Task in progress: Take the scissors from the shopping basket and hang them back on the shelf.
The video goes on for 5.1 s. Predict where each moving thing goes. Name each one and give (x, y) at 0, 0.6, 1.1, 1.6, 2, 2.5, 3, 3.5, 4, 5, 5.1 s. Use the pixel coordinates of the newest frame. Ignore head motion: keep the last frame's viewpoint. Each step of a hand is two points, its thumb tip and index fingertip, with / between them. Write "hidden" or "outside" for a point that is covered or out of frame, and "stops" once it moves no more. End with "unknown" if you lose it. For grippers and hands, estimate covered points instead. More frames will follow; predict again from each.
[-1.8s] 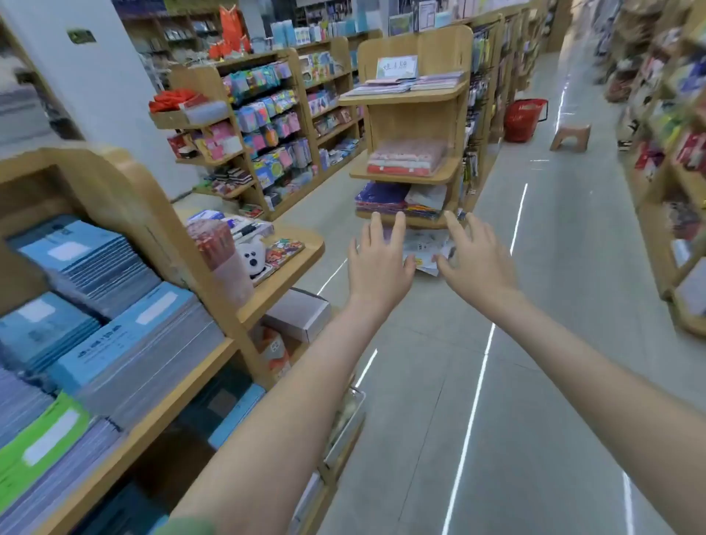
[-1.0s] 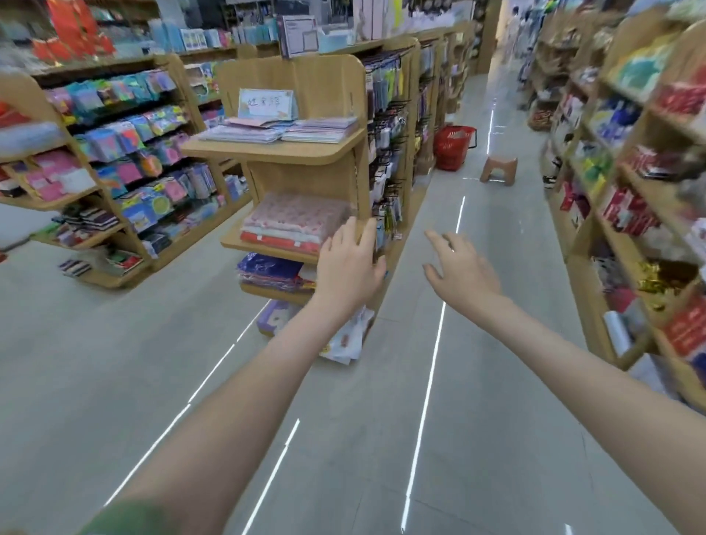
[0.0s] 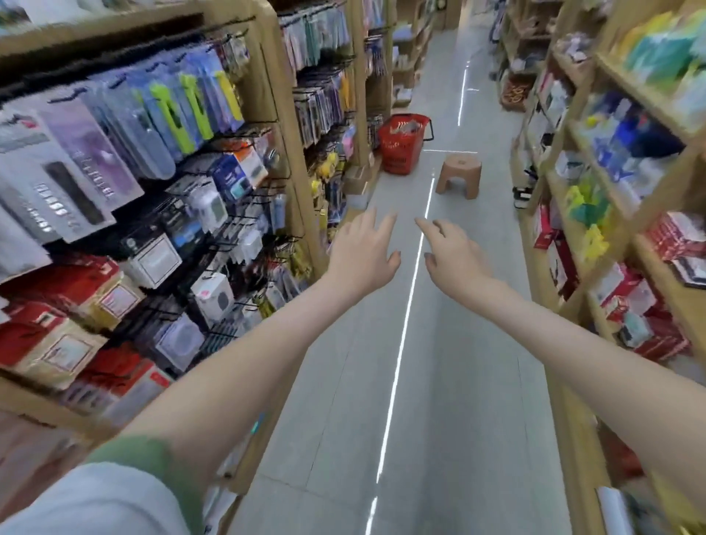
left hand: (393, 255)/(386, 218) (424, 123)/(415, 109) (434, 81)/(428, 76) (417, 67)/(410, 62) (407, 62)/(400, 62) (396, 68)/(389, 67) (397, 81)/(390, 82) (404, 116)/(395, 117) (394, 137)/(387, 138) (407, 133)/(399, 135) (407, 133)/(399, 135)
right hand: (432, 251)/(423, 215) (436, 120)/(433, 106) (443, 78)/(439, 69) (422, 66)/(418, 60) (411, 59)/(406, 53) (400, 71)/(394, 67) (404, 85)/(397, 83) (405, 111)/(398, 111) (394, 133)/(388, 131) (406, 128)/(399, 131) (407, 132)/(401, 131)

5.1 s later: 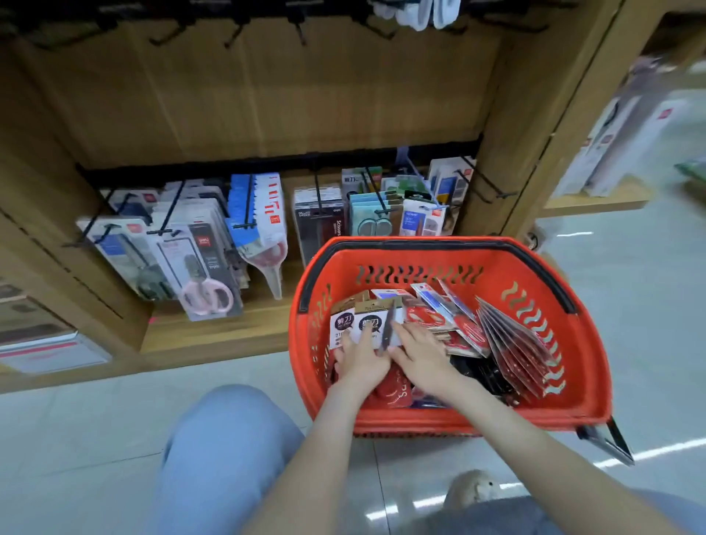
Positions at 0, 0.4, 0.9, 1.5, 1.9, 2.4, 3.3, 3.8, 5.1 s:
red-handled scissors on red and white card: (378, 349) (377, 340) (272, 319) (270, 321) (270, 297) (304, 183) (463, 132) (448, 135) (518, 115)
black-handled scissors on red and white card: (343, 340) (346, 344) (349, 349) (353, 347) (372, 284) (367, 207) (542, 119) (528, 110) (465, 96)
left hand: (386, 348)/(370, 322) (374, 348)/(372, 313) (278, 334)/(249, 285) (275, 334)/(242, 290) (280, 312)/(259, 276) (337, 193)/(314, 168) (451, 126)/(458, 110) (439, 130)/(439, 119) (509, 115)/(509, 38)
right hand: (389, 343)/(393, 317) (378, 338)/(386, 298) (338, 342)/(363, 297) (350, 344)/(368, 297) (376, 291)/(408, 240) (370, 213)/(391, 135) (505, 129)/(573, 47) (498, 118)/(551, 42) (539, 82)/(553, 33)

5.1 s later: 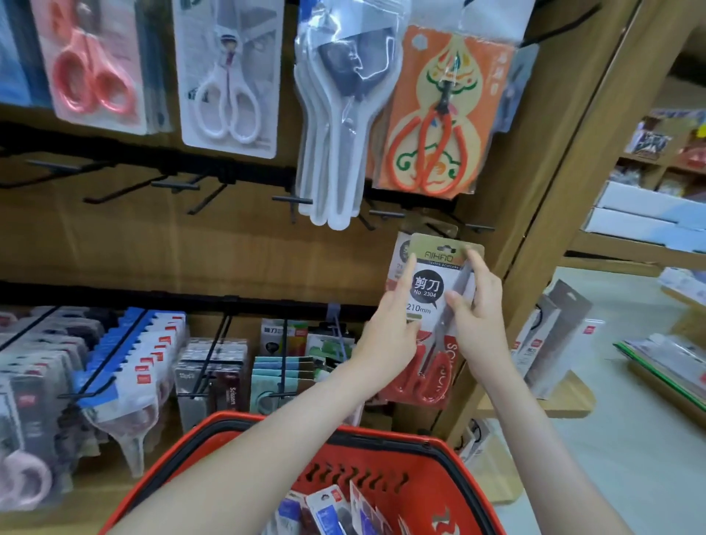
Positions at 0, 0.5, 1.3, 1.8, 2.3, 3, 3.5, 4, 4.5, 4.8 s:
red-handled scissors on red and white card: (430, 320) (435, 303) (416, 279) (410, 274) (410, 274) (410, 274) (410, 274) (410, 274) hidden hidden
red-handled scissors on red and white card: outside outside outside outside outside outside outside (386, 402) (445, 320) (446, 311)
red-handled scissors on red and white card: hidden hidden hidden hidden hidden hidden (165, 523) (281, 391) (367, 341) (384, 327)
left hand: (423, 315)/(415, 247) (425, 305)/(432, 244) (384, 318)/(388, 266) outside outside outside/(194, 534) (183, 520)/(196, 512) (272, 370)/(286, 371) (354, 327)/(366, 324) (372, 312)/(382, 310)
right hand: (454, 287)/(464, 246) (456, 276)/(476, 233) (424, 285)/(448, 243) outside/(241, 524) outside (251, 510)/(278, 481) (257, 486)/(249, 488) (417, 357)/(413, 354) (470, 283)/(471, 281) (465, 278)/(464, 273)

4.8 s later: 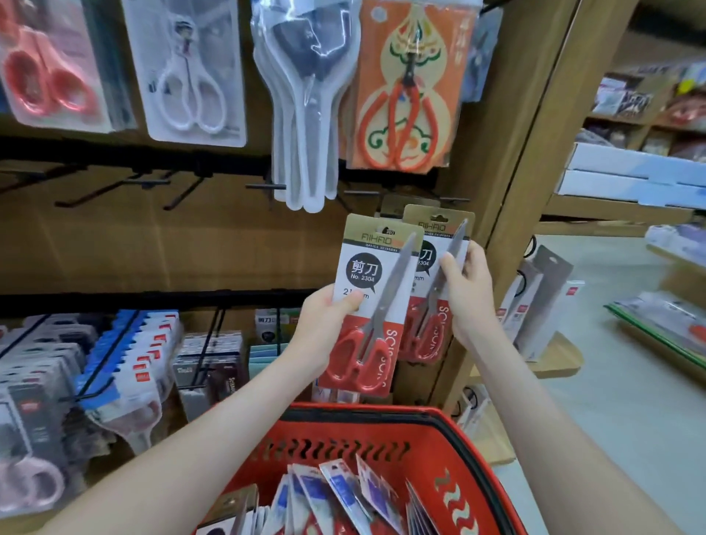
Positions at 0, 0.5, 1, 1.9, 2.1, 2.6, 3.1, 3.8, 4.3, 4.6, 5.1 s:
red-handled scissors on red and white card: (430, 285) (431, 282) (433, 288) (425, 282) (423, 285) (409, 259) (378, 234) hidden hidden hidden hidden
red-handled scissors on red and white card: (371, 306) (361, 298) (369, 303) (355, 301) (353, 305) (361, 309) (409, 292) (422, 285) (398, 257) stops
black-handled scissors on red and white card: (224, 521) (224, 521) (224, 521) (224, 521) (224, 521) (224, 521) (224, 521) (224, 521) (224, 521) (224, 521) outside
left hand: (358, 292)/(367, 289) (351, 282)/(360, 282) (354, 289)/(363, 286) (340, 288)/(349, 288) (340, 290)/(348, 290) (348, 292)/(356, 293) (401, 275)/(386, 236) (403, 270)/(409, 209) (370, 296)/(368, 244) (257, 494)/(248, 451) outside/(232, 515)
right hand: (446, 251)/(446, 246) (454, 241)/(469, 205) (449, 253)/(463, 217) (430, 247)/(453, 209) (419, 252)/(450, 206) (419, 240)/(428, 214) (431, 250)/(436, 216) (419, 242)/(440, 204) (400, 272)/(421, 227) (285, 469)/(300, 410) outside

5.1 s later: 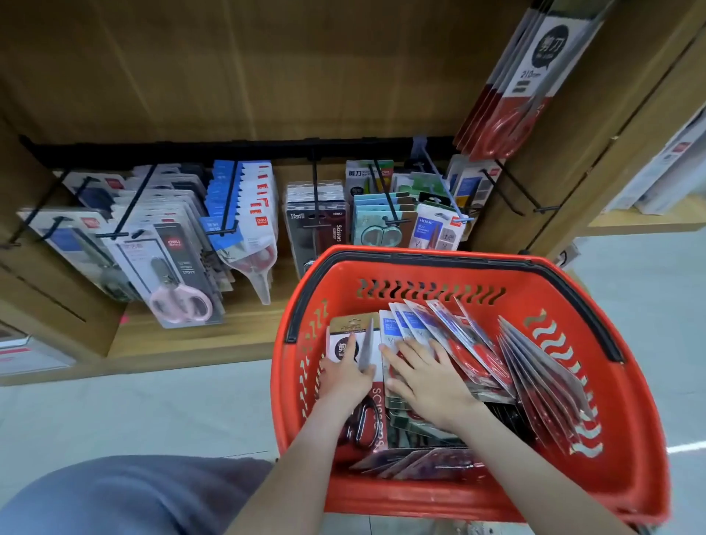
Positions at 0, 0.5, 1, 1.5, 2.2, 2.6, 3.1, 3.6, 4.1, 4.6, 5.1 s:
black-handled scissors on red and white card: (357, 386) (362, 364) (378, 307) (528, 214) (599, 103) (575, 94) (559, 32) hidden hidden hidden hidden
red-handled scissors on red and white card: hidden hidden (350, 275) (425, 200) (511, 132) (513, 126) (579, 116) (587, 105) (588, 104) (575, 108) (555, 77)
left hand: (372, 364)/(351, 334) (345, 338)/(354, 331) (365, 280)/(375, 279) (419, 140)/(438, 151) (510, 70)/(527, 80) (510, 69)/(523, 75) (592, 50)/(606, 55) (590, 45)/outside (592, 64)/outside (571, 71)/outside (516, 98)/(539, 13)
right hand: (388, 372)/(388, 353) (392, 315)/(411, 292) (414, 262)/(413, 256) (575, 160)/(569, 153) (649, 34)/(651, 27) (605, 35)/(613, 18) (621, 60)/outside (623, 47)/outside (623, 46)/outside (582, 57)/outside (557, 70)/outside

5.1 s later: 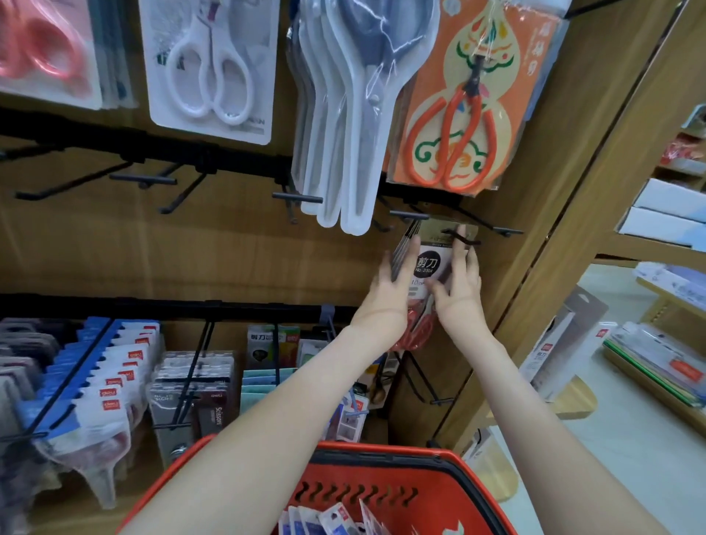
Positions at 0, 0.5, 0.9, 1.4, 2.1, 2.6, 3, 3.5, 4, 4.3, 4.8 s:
red-handled scissors on red and white card: (430, 282) (419, 299) stops
left hand: (402, 293)/(409, 236) (335, 476)/(342, 410) outside outside/(369, 531) outside outside outside outside/(343, 507) outside/(348, 528) outside/(342, 534) outside
right hand: (432, 277)/(460, 227) (353, 493)/(364, 430) outside outside outside outside outside outside outside outside outside

